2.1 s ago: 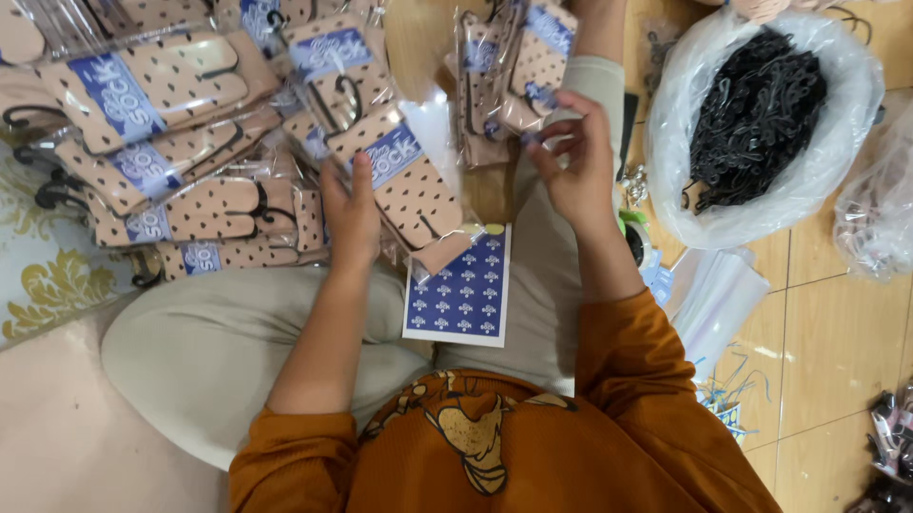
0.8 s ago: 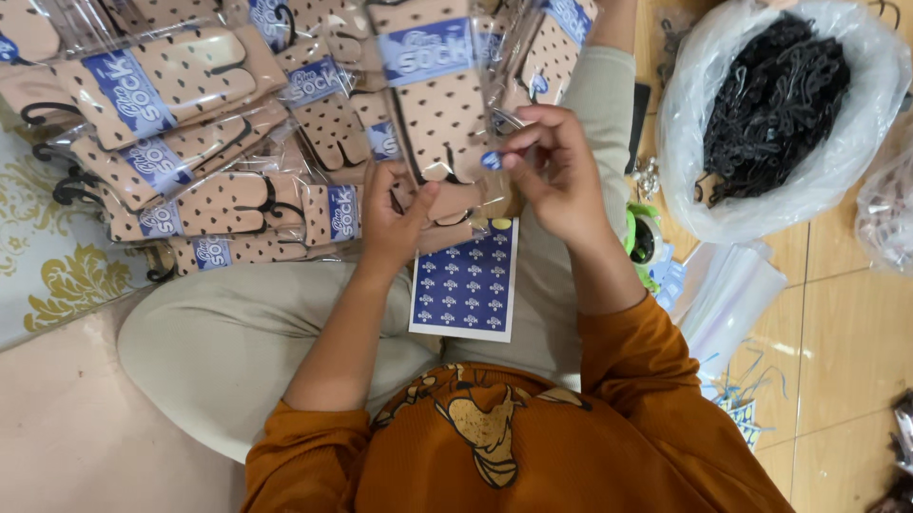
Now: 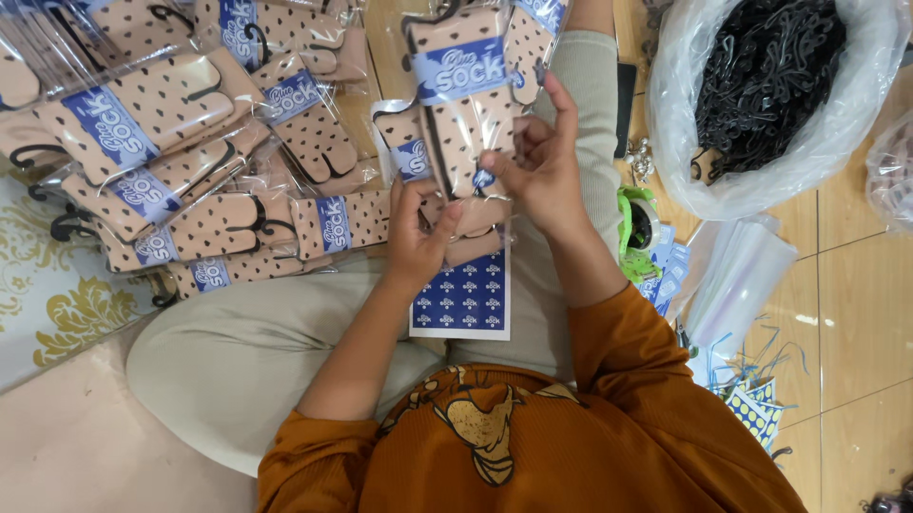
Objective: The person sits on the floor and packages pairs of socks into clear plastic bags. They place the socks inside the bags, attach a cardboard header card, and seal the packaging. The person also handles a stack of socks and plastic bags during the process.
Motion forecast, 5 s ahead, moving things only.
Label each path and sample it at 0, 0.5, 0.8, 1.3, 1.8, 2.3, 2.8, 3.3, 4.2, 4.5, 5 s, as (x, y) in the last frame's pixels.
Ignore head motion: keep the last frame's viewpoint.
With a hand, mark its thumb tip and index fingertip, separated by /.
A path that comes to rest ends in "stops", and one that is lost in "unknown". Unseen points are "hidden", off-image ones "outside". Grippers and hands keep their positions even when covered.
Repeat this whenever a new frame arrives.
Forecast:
blue sticker sheet with yellow backing: (462, 288) (462, 288) (462, 288) (462, 288) (475, 284) (517, 412) (496, 414) (484, 365) (456, 292) stops
bagged beige patterned socks: (465, 103) (540, 78) hidden hidden hidden hidden hidden hidden hidden hidden hidden
bagged beige patterned socks: (421, 168) (445, 148) (510, 141) (544, 66) stops
bagged beige patterned socks: hidden hidden hidden hidden hidden hidden hidden hidden (150, 136) (150, 131) (160, 110)
left hand: (457, 205)/(448, 188) (433, 173)/(412, 124) (500, 165)/(494, 115) (497, 107)/(459, 59) (444, 304)/(426, 219) (447, 455)/(468, 458) (460, 393)/(441, 391) (443, 310)/(444, 330) (136, 137)/(167, 130) (161, 143)/(184, 154) (157, 121)/(188, 131)
right hand: (483, 156)/(547, 80) (476, 212)/(465, 171) (537, 200)/(547, 172) (550, 200)/(563, 183) (531, 240)/(555, 189) (596, 461)/(582, 442) (552, 387)/(564, 373) (472, 331)/(509, 384) (476, 268)/(497, 214) (480, 256)/(495, 201) (482, 253)/(486, 213)

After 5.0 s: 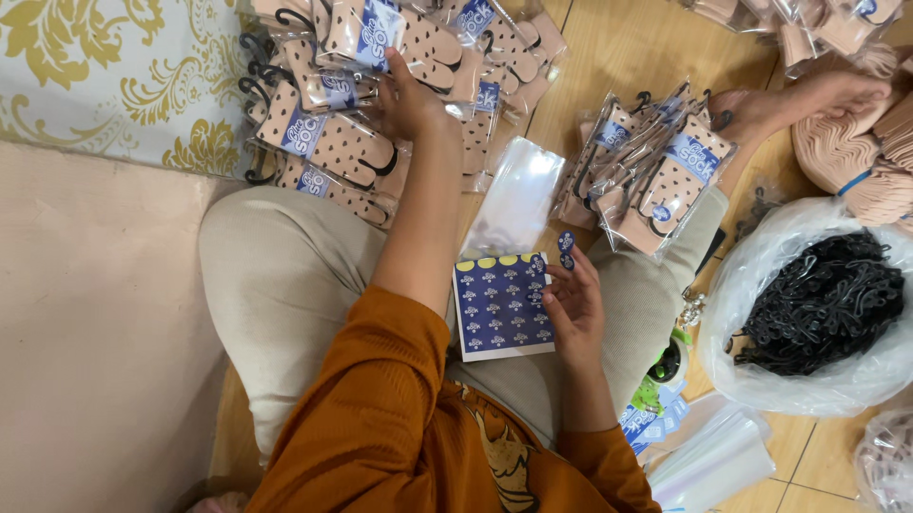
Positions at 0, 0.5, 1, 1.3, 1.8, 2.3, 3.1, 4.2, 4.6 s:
bagged beige patterned socks: (404, 46) (405, 49) (580, 259) (591, 259) (623, 226) (720, 192) hidden hidden hidden
bagged beige patterned socks: hidden hidden hidden hidden hidden (596, 198) (651, 189) (726, 190) hidden
bagged beige patterned socks: hidden hidden hidden hidden hidden (556, 129) (587, 154) (647, 210) (688, 180)
left hand: (387, 51)/(387, 70) (387, 59)/(399, 67) (551, 229)/(542, 216) (565, 236)/(548, 225) (551, 217)/(552, 209) (564, 224)/(571, 209) (566, 202)/(555, 139) (612, 275)/(605, 185) (574, 190)/(555, 122)
right hand: (547, 296)/(575, 266) (540, 301)/(553, 275) (592, 314)/(625, 301) (593, 318)/(639, 313) (618, 257)/(728, 272) (603, 265)/(647, 235) (682, 213)/(790, 209) (633, 259)/(737, 218) (686, 210)/(716, 204)

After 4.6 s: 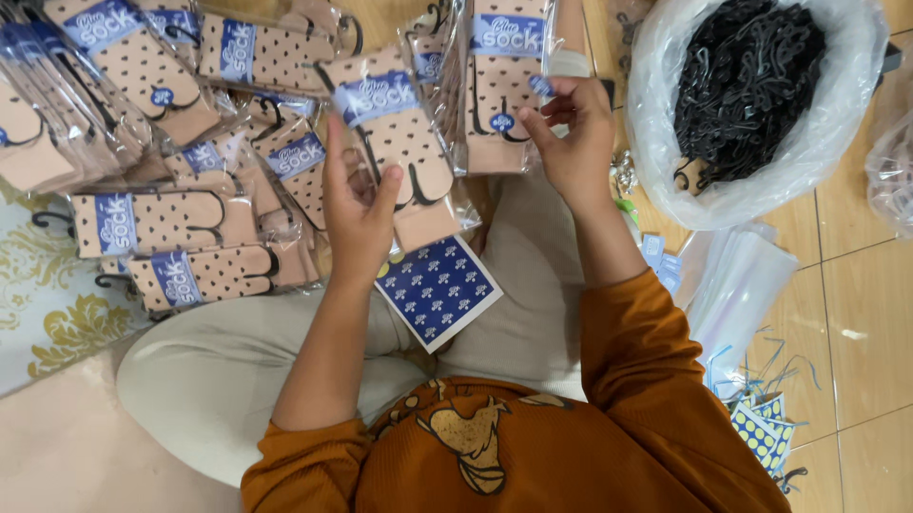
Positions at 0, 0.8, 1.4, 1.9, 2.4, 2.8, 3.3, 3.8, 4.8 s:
blue sticker sheet with yellow backing: (437, 289) (437, 289) (440, 285) (436, 321) (452, 438) (439, 434) (430, 431) (460, 380) (392, 293)
bagged beige patterned socks: (392, 140) (516, 104) (505, 105) stops
left hand: (395, 166)/(330, 117) (499, 154)/(477, 96) (413, 273)/(356, 244) (392, 367)/(343, 304) outside (383, 415)/(373, 416) (375, 370)/(393, 384) (400, 298)/(423, 310) (205, 190)/(170, 225)
right hand: (524, 108)/(546, 85) (510, 177)/(550, 148) (474, 281)/(450, 249) (486, 366)/(456, 300) (533, 495)/(519, 471) (458, 405)/(449, 400) (411, 375)/(402, 471) (397, 354)/(361, 396) (495, 305)/(511, 257)

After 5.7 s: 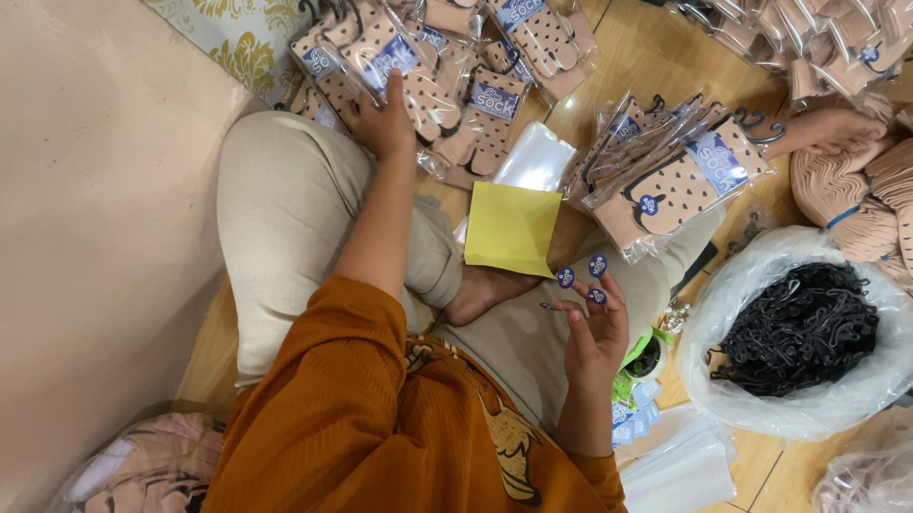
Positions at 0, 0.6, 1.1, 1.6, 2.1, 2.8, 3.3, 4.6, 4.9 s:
bagged beige patterned socks: (399, 78) (434, 103) (500, 191) (529, 192) (700, 173) (706, 179) hidden hidden hidden
bagged beige patterned socks: hidden hidden hidden hidden (541, 146) (629, 182) (690, 191) (767, 223) (767, 223)
bagged beige patterned socks: hidden hidden hidden hidden (501, 101) (592, 128) (628, 107) (673, 194) (694, 219)
bagged beige patterned socks: hidden hidden hidden hidden (471, 94) (565, 104) (594, 41) (661, 119) (685, 143)
left hand: (394, 71)/(365, 90) (430, 81)/(408, 80) (502, 173)/(492, 152) (530, 184)/(507, 170) (514, 140)/(505, 131) (593, 176)/(589, 158) (604, 115)/(616, 101) (644, 197)/(667, 186) (662, 217)/(689, 208)
right hand: (574, 312)/(594, 295) (548, 298)/(560, 275) (495, 252)/(530, 229) (526, 243)/(578, 226) (680, 209)/(795, 214) (586, 232)/(626, 189) (669, 206)/(771, 209) (639, 259)/(736, 217) (653, 274)/(713, 239)

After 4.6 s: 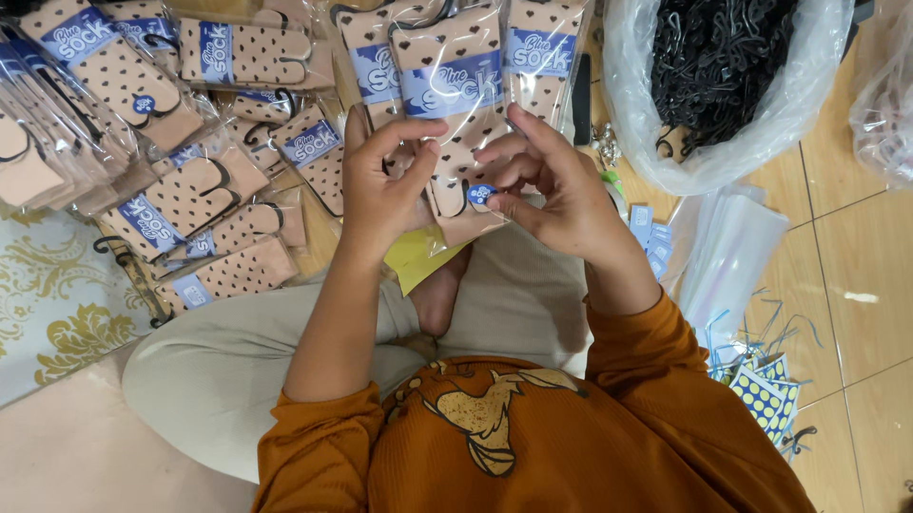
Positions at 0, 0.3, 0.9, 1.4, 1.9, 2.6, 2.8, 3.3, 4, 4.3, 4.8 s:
blue sticker sheet with yellow backing: (421, 256) (421, 256) (421, 256) (421, 256) (421, 256) (421, 256) (421, 256) (421, 256) (421, 256) (419, 294) (405, 317)
bagged beige patterned socks: (455, 121) (488, 129) (534, 67) hidden hidden hidden hidden hidden hidden hidden hidden
bagged beige patterned socks: (374, 74) (408, 78) (352, 56) (531, 85) (528, 95) (561, 62) (590, 28) outside (528, 48) stops
stack of bagged socks: (430, 61) (430, 61) (430, 61) (430, 61) (430, 61) (490, 52) (516, 24) (505, 2) (469, 27) stops
left hand: (438, 146)/(441, 123) (465, 153)/(473, 129) (379, 91)/(344, 37) (528, 131)/(498, 57) (530, 142)/(494, 70) (411, 40)/(367, 47) (416, 17)/(390, 45) (406, 32)/(360, 13) (455, 291)/(425, 242) (383, 265)/(394, 269) (383, 377)/(348, 329)
right hand: (490, 197)/(513, 101) (512, 198)/(517, 136) (524, 120)/(605, 57) (560, 179)/(569, 131) (535, 182)/(559, 155) (543, 90)/(574, 45) (570, 59)/(586, 19) (555, 26)/outside (509, 134)/(572, 68) (466, 282)/(446, 199) (465, 341)/(449, 262)

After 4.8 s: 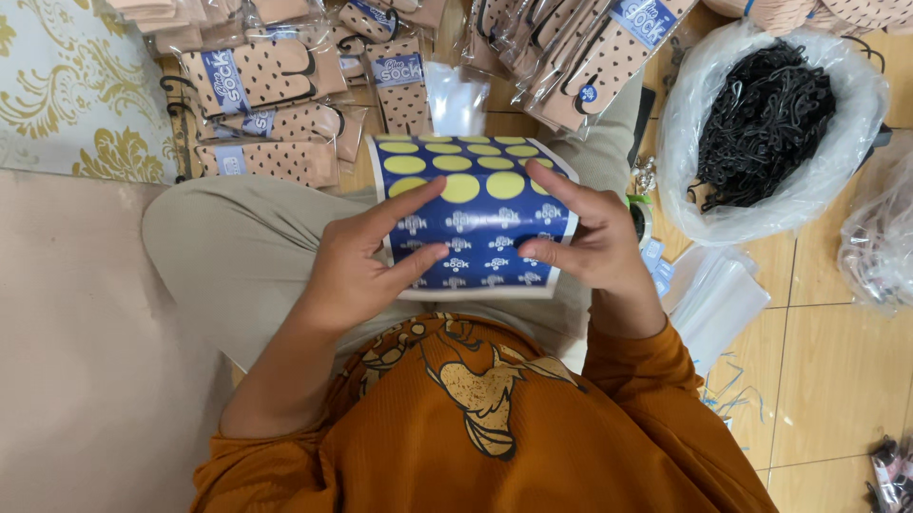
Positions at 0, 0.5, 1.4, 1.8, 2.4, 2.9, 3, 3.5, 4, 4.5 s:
blue sticker sheet with yellow backing: (471, 214) (456, 222) (506, 229) (470, 179) stops
bagged beige patterned socks: hidden hidden hidden hidden hidden hidden hidden hidden (266, 4) outside
left hand: (440, 253)/(436, 189) (407, 206)/(401, 209) (441, 205)/(460, 201) (419, 112)/(367, 77) outside outside outside (415, 8)/outside (271, 22)/outside (296, 4)/outside
right hand: (514, 255)/(533, 173) (529, 187)/(525, 191) (447, 205)/(445, 203) (484, 178)/(524, 141) (528, 160)/(563, 112) (536, 119)/(564, 60) (539, 82)/(563, 16) (455, 48)/outside outside (349, 35)/outside

